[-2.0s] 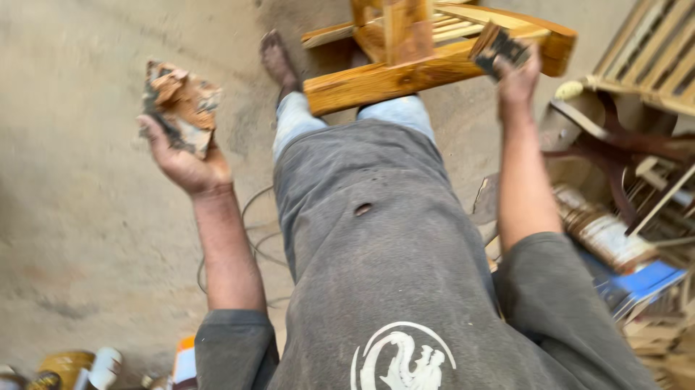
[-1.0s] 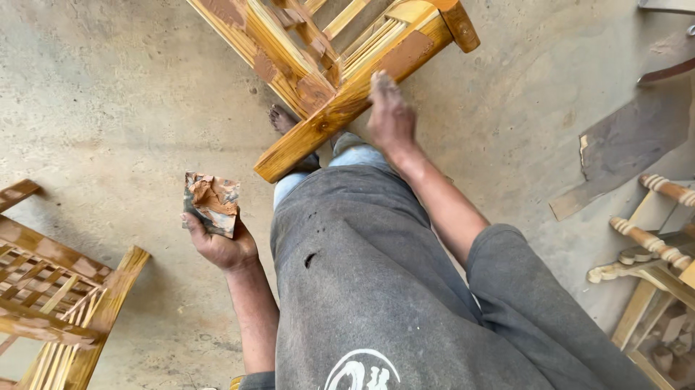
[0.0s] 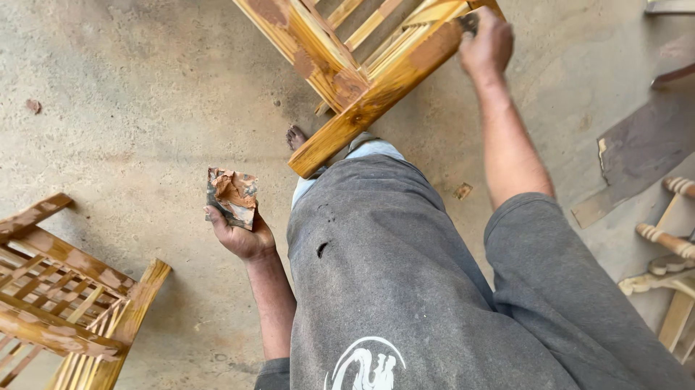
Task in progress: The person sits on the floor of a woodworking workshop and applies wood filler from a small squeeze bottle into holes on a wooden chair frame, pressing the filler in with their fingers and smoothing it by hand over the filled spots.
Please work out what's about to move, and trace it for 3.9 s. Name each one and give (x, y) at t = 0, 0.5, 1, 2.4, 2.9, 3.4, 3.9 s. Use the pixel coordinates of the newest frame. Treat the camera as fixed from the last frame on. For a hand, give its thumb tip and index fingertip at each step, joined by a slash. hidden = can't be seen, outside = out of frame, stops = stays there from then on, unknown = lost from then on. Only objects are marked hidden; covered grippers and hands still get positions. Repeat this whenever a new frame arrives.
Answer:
metal plate heaped with brown filler: (231, 197) (210, 193) (180, 181) (242, 158) (323, 183) (393, 164) (414, 177)
flat black metal scraper: (468, 23) hidden hidden (446, 173) (485, 71) (478, 41) (494, 52)
left hand: (205, 211)/(214, 184) (182, 208)/(192, 183) (150, 195)/(161, 169) (218, 161)/(230, 146) (302, 192)/(309, 174) (373, 184)/(378, 175) (393, 187)/(397, 177)
right hand: (468, 28)/(471, 14) (406, 71)/(400, 49) (464, 42)/(465, 21) (452, 180)/(450, 167) (500, 88)/(483, 82) (511, 69)/(492, 66) (509, 52)/(501, 46)

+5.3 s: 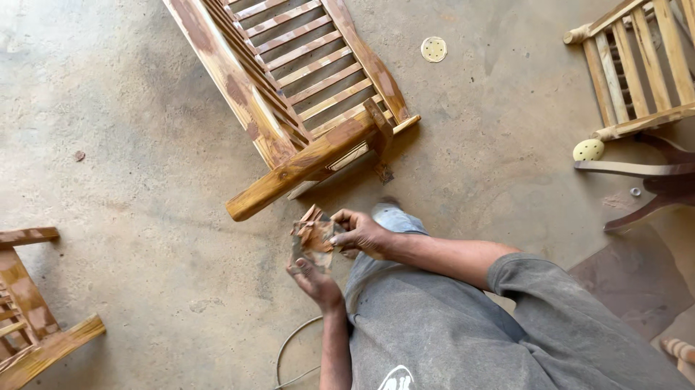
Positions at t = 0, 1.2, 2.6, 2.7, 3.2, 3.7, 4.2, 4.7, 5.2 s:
metal plate heaped with brown filler: (313, 241) (392, 198) stops
flat black metal scraper: (323, 226) (378, 177) stops
white plastic tub of brown powder: hidden hidden outside outside outside outside outside outside (496, 102)
left hand: (298, 263)/(302, 248) (413, 224)/(407, 214) outside outside outside outside outside outside (521, 101)/(514, 103)
right hand: (333, 240)/(330, 224) (437, 190)/(433, 187) outside outside outside outside outside outside outside

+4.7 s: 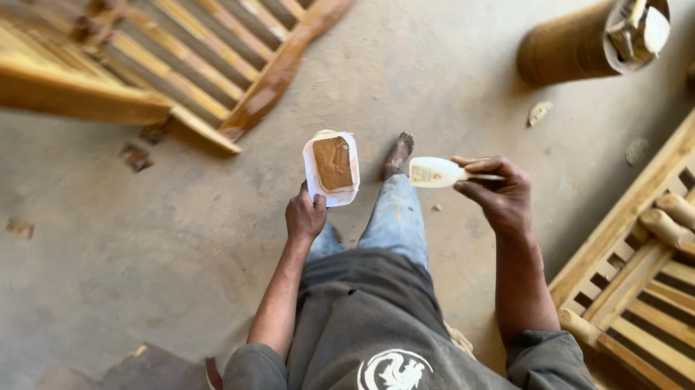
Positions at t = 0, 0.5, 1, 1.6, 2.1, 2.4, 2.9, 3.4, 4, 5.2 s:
white plastic tub of brown powder: (331, 169) (152, 239) outside outside outside outside outside outside outside outside
small white squeeze bottle: (437, 172) (163, 168) outside outside hidden hidden hidden hidden outside outside
left hand: (320, 193)/(315, 181) (169, 265)/(175, 258) (17, 320)/(31, 305) outside outside outside outside outside outside outside
right hand: (462, 185)/(471, 171) (172, 142)/(153, 121) outside unknown

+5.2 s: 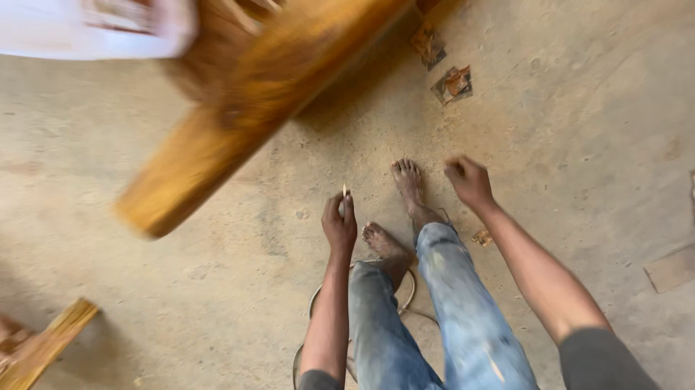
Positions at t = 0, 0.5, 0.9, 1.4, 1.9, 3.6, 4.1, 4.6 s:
flat black metal scraper: (428, 46) (423, 84) (420, 110) (417, 135) (377, 113) (383, 123) (383, 126) (399, 116)
small white squeeze bottle: (344, 206) (366, 133) (358, 138) (357, 142) (359, 135) hidden hidden (359, 123)
left hand: (348, 192)/(346, 187) (375, 128)/(364, 113) (363, 138)/(352, 125) (357, 141)/(351, 130) (363, 133)/(351, 130) unknown

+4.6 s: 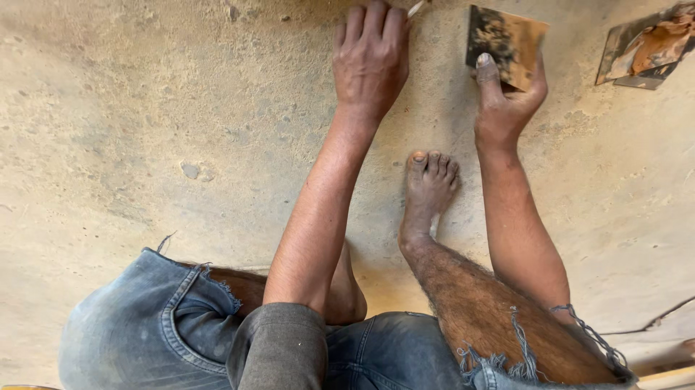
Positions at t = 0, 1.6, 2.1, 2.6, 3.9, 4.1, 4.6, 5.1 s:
flat black metal scraper: (505, 48) (485, 36) (490, 33) (493, 34) (469, 33) stops
small white squeeze bottle: (408, 14) hidden hidden hidden (450, 94) (476, 93) (466, 92) (476, 96)
left hand: (413, 0)/outside (408, 26)/(398, 15) unknown
right hand: (486, 59)/(511, 39) (468, 45)/(477, 43) (471, 39)/(479, 42) (474, 38)/(482, 42) (482, 107)/(484, 86) (500, 106)/(499, 95) (514, 112)/(517, 84) (532, 107)/(531, 89)

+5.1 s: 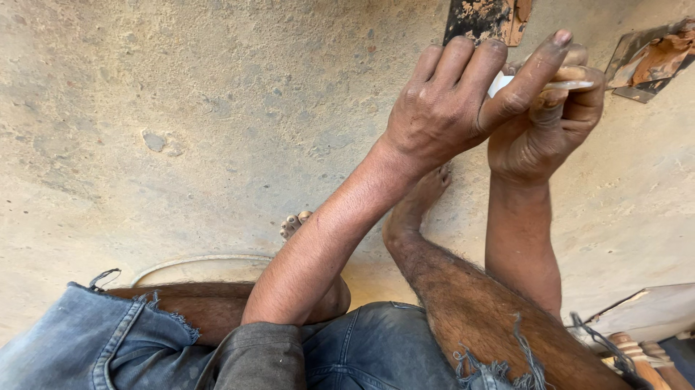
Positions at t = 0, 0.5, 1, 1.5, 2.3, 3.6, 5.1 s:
small white squeeze bottle: (501, 85) (481, 76) (365, 45) (352, 54) (356, 53) (358, 55) (355, 71)
left hand: (511, 71)/(575, 37) (501, 71)/(517, 20) (383, 28)/outside (368, 34)/outside (372, 29)/outside (373, 33)/outside (401, 100)/(361, 27)
right hand: (551, 104)/(549, 85) (523, 92)/(515, 70) (467, 118)/(529, 80) (493, 133)/(508, 107) (474, 156)/(511, 117) (538, 150)/(545, 102) (460, 115)/(463, 95)

